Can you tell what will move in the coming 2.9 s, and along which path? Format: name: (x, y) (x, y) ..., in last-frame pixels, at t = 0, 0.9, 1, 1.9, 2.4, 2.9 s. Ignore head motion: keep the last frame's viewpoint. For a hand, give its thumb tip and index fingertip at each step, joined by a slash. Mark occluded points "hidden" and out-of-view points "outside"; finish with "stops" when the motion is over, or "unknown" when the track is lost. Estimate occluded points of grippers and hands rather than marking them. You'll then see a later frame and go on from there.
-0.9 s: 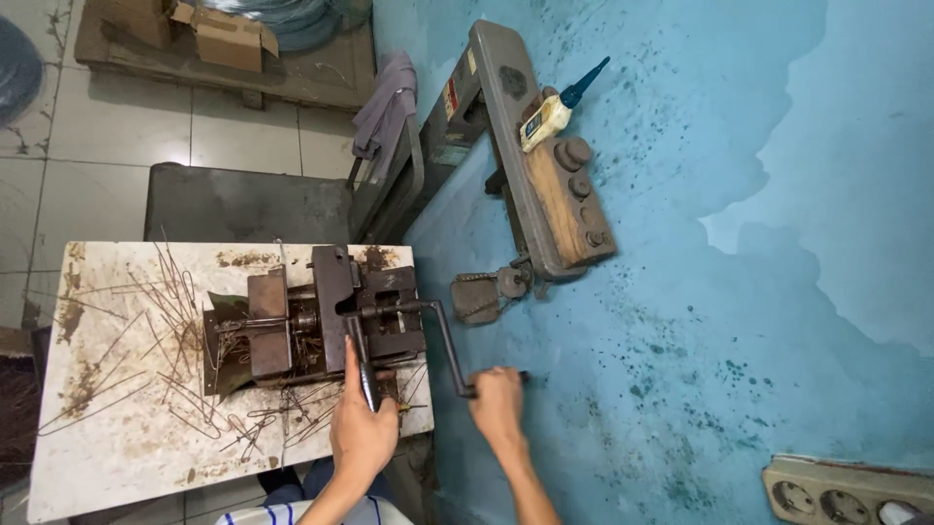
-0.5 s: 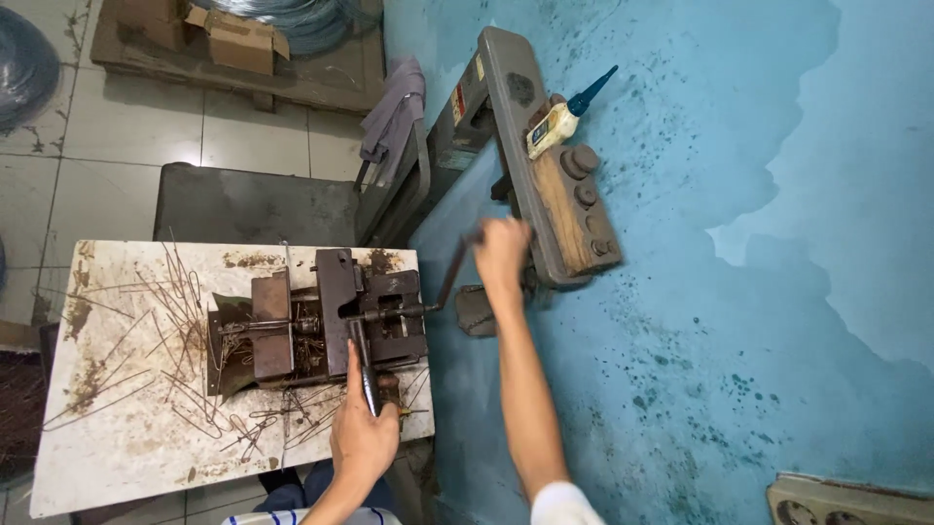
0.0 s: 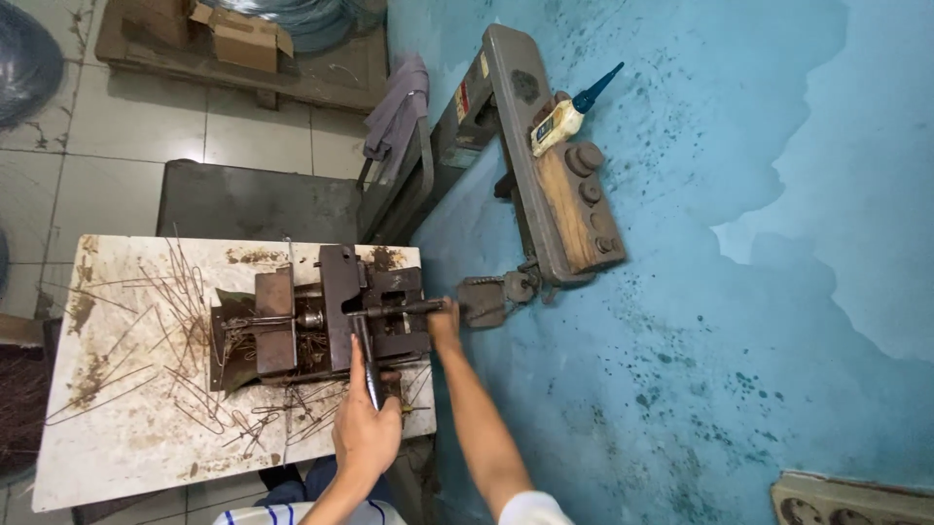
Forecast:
metal crank handle: (430, 306) (465, 282) (458, 261) (438, 322) stops
hinged metal clamp lever: (363, 343) (364, 340) (367, 341) (369, 345) (369, 345) (375, 270)
left hand: (387, 402)/(346, 336) (392, 399)/(346, 336) (393, 399)/(351, 335) (372, 396)/(364, 347) (347, 383)/(364, 297) (346, 272)/(351, 256)
right hand: (436, 306)/(437, 298) (506, 264)/(500, 260) (479, 227)/(484, 225) (427, 369)/(438, 344) (424, 364)/(436, 346) (425, 360)/(437, 343)

